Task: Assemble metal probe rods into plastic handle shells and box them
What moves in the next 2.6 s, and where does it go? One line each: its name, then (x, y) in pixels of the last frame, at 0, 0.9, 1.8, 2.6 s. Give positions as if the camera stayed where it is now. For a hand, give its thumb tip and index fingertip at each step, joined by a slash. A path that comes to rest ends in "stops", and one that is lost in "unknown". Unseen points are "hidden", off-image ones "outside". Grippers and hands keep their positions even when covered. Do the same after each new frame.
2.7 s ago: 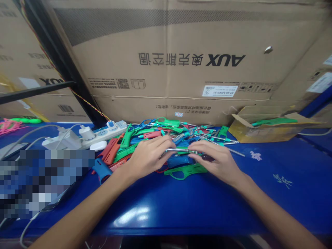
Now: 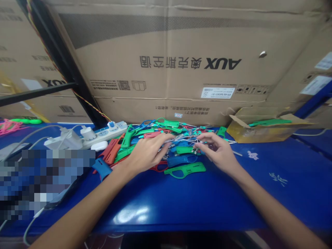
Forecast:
metal probe rod with wires: (177, 140) (170, 142) (170, 168) (172, 169)
left hand: (169, 144)/(173, 138) (169, 145)/(171, 141) (168, 171)/(167, 172) (168, 176)/(166, 174)
right hand: (196, 145)/(197, 141) (193, 150)/(191, 148) (192, 173)/(191, 173) (189, 172)/(189, 173)

